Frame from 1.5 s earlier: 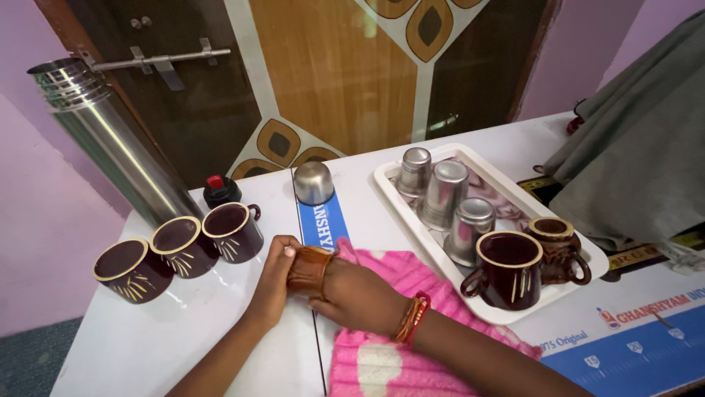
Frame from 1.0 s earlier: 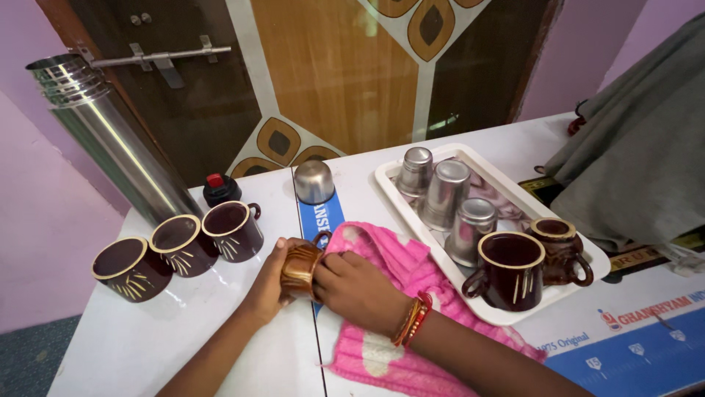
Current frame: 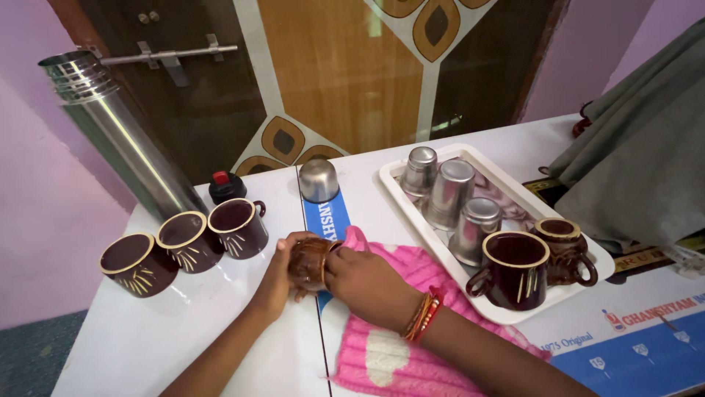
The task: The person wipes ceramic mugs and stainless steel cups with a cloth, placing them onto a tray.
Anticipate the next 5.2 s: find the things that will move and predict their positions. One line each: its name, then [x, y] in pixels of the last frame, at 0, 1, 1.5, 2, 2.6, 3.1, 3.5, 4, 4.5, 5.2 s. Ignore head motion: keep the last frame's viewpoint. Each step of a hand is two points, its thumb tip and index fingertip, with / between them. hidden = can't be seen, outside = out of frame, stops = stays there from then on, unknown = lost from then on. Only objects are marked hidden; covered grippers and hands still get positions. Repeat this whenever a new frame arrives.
amber-brown patterned ceramic mug: [310, 265] [318, 275] [314, 270] [314, 270] [325, 275] [321, 265] [313, 267] [320, 270] [322, 275] [310, 265]
pink knitted cloth: [405, 329] [413, 336] [413, 333] [408, 326] [413, 338] [413, 337] [409, 327] [409, 329] [416, 341] [409, 325]
left hand: [279, 240]/[316, 244] [289, 258]/[311, 248] [286, 247]/[320, 238] [287, 242]/[316, 249] [295, 269]/[313, 247] [294, 249]/[314, 239] [287, 236]/[322, 252] [287, 248]/[317, 247] [287, 268]/[311, 250] [278, 236]/[312, 245]
right hand: [339, 288]/[331, 281] [328, 312]/[307, 291] [337, 305]/[315, 288] [343, 296]/[336, 286] [343, 316]/[313, 289] [316, 302]/[313, 284] [341, 287]/[338, 278] [340, 304]/[349, 297] [339, 319]/[322, 296] [336, 289]/[335, 282]

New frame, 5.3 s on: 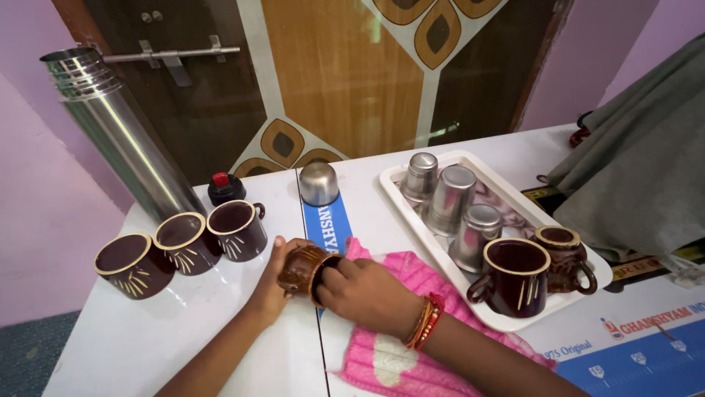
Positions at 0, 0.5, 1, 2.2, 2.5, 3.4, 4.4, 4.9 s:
amber-brown patterned ceramic mug: [306, 272] [319, 277] [315, 281] [314, 270] [307, 269] [321, 267] [316, 274] [309, 266]
pink knitted cloth: [411, 331] [413, 331] [415, 350] [406, 354] [408, 352] [411, 356] [396, 355] [392, 310]
left hand: [276, 238]/[314, 249] [286, 258]/[312, 251] [278, 264]/[309, 251] [282, 244]/[314, 243] [284, 244]/[308, 247] [303, 252]/[312, 243] [311, 282]/[300, 248] [278, 252]/[304, 241]
right hand: [331, 299]/[333, 293] [345, 310]/[319, 292] [325, 327]/[299, 294] [332, 297]/[298, 287] [328, 299]/[307, 276] [342, 271]/[339, 259] [340, 321]/[313, 287] [346, 283]/[328, 270]

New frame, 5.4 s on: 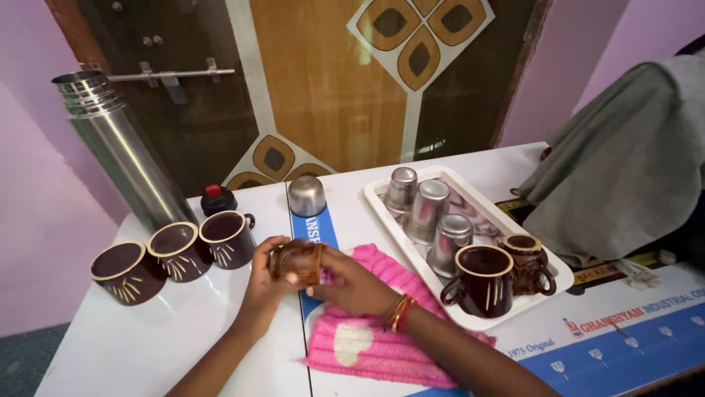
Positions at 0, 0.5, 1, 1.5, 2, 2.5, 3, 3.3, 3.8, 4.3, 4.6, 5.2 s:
amber-brown patterned ceramic mug: [296, 264] [293, 268] [299, 261] [284, 249] [272, 255] [293, 260] [270, 249] [311, 253] [284, 261] [296, 256] [305, 262] [277, 283]
pink knitted cloth: [374, 329] [371, 323] [357, 315] [366, 330] [368, 315] [369, 317] [366, 308] [364, 320] [363, 319] [362, 323] [361, 326] [361, 313]
left hand: [296, 274]/[284, 239] [277, 261]/[283, 251] [294, 275]/[295, 247] [289, 269]/[277, 235] [289, 271]/[275, 242] [294, 273]/[287, 243] [286, 281]/[266, 239] [301, 282]/[290, 246] [302, 280]/[271, 253] [258, 253]/[264, 254] [292, 281]/[288, 242] [268, 268]/[279, 245]
right hand: [309, 296]/[294, 265] [317, 300]/[299, 259] [339, 245]/[332, 229] [317, 281]/[306, 254] [313, 309]/[289, 266] [311, 291]/[334, 222] [296, 324]/[298, 247] [302, 281]/[316, 227] [311, 280]/[315, 235] [320, 262]/[320, 264] [327, 255]/[319, 256] [309, 301]/[284, 258]

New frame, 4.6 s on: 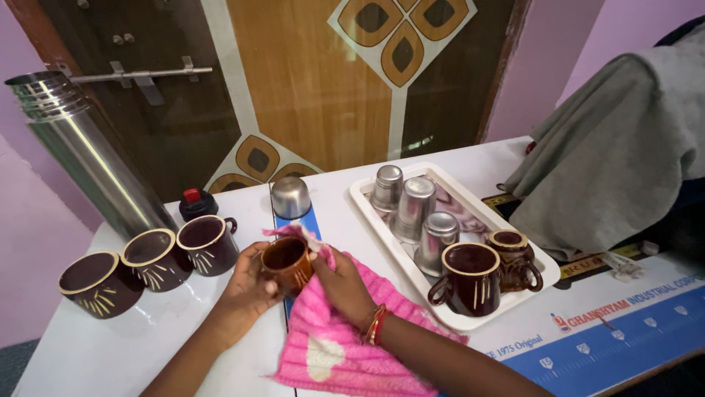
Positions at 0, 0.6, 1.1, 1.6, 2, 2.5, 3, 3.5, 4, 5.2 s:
amber-brown patterned ceramic mug: [287, 264] [259, 287] [265, 268] [253, 289] [270, 277] [251, 297] [252, 281] [247, 288] [261, 280] [254, 287]
left hand: [273, 284]/[269, 244] [249, 272]/[261, 247] [248, 275]/[244, 237] [246, 267]/[261, 265] [245, 267]/[268, 255] [234, 263]/[270, 262] [238, 266]/[269, 261] [235, 260]/[272, 264] [239, 265]/[273, 261] [241, 267]/[267, 260]
right hand: [310, 255]/[302, 257] [291, 304]/[262, 261] [298, 279]/[289, 281] [286, 308]/[269, 254] [283, 294]/[288, 245] [293, 311]/[282, 251] [312, 292]/[293, 275] [300, 306]/[277, 257] [297, 298]/[292, 261] [299, 315]/[275, 277]

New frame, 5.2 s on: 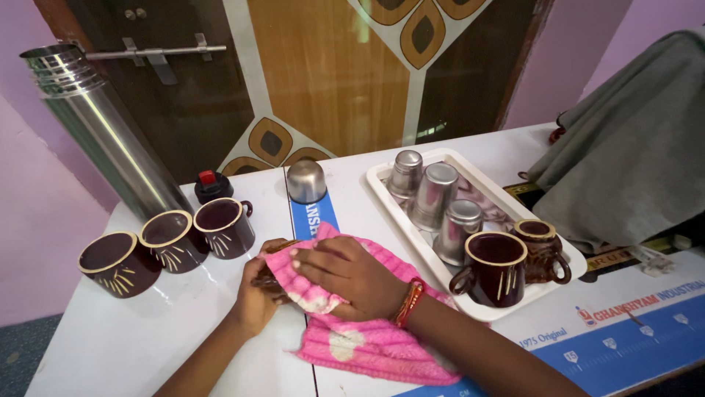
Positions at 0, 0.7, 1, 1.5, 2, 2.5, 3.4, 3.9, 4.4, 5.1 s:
amber-brown patterned ceramic mug: [273, 273] [283, 258] [282, 257] [299, 266] [277, 260] [286, 256] [278, 259] [274, 257] [290, 270] [279, 252]
pink knitted cloth: [361, 314] [374, 319] [376, 323] [372, 316] [376, 316] [379, 321] [375, 320] [377, 321] [376, 325] [382, 334]
left hand: [260, 253]/[285, 246] [255, 247]/[277, 240] [251, 248]/[273, 240] [272, 250]/[292, 244] [260, 247]/[278, 239] [253, 246]/[275, 236] [258, 243]/[288, 246] [246, 251]/[266, 238] [272, 257]/[282, 241] [247, 248]/[262, 236]
right hand: [320, 303]/[297, 265] [319, 273]/[320, 258] [317, 281]/[324, 269] [338, 248]/[332, 212] [313, 289]/[306, 233] [324, 256]/[311, 228] [313, 267]/[308, 226] [319, 273]/[322, 257] [323, 277]/[301, 247] [314, 277]/[315, 271]

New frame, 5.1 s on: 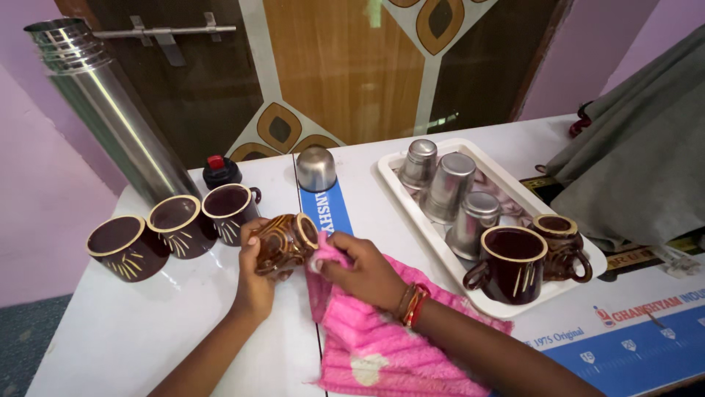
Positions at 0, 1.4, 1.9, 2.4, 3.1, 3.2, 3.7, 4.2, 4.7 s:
amber-brown patterned ceramic mug: [285, 243] [319, 267] [303, 258] [298, 241] [312, 258] [304, 254] [309, 242] [333, 272] [298, 242]
pink knitted cloth: [388, 329] [384, 328] [395, 332] [392, 334] [394, 331] [394, 333] [391, 343] [397, 327] [400, 325]
left hand: [254, 237]/[269, 225] [312, 260]/[314, 240] [274, 242]/[294, 233] [272, 230]/[283, 225] [286, 241]/[303, 234] [274, 235]/[298, 233] [283, 232]/[296, 228] [319, 257]/[331, 245] [261, 229]/[289, 228]
right hand: [321, 269]/[321, 263] [337, 250]/[324, 233] [339, 256]/[326, 253] [331, 277]/[315, 262] [349, 257]/[332, 253] [347, 259]/[336, 257] [331, 284]/[315, 277] [357, 234]/[342, 221] [345, 256]/[335, 259]

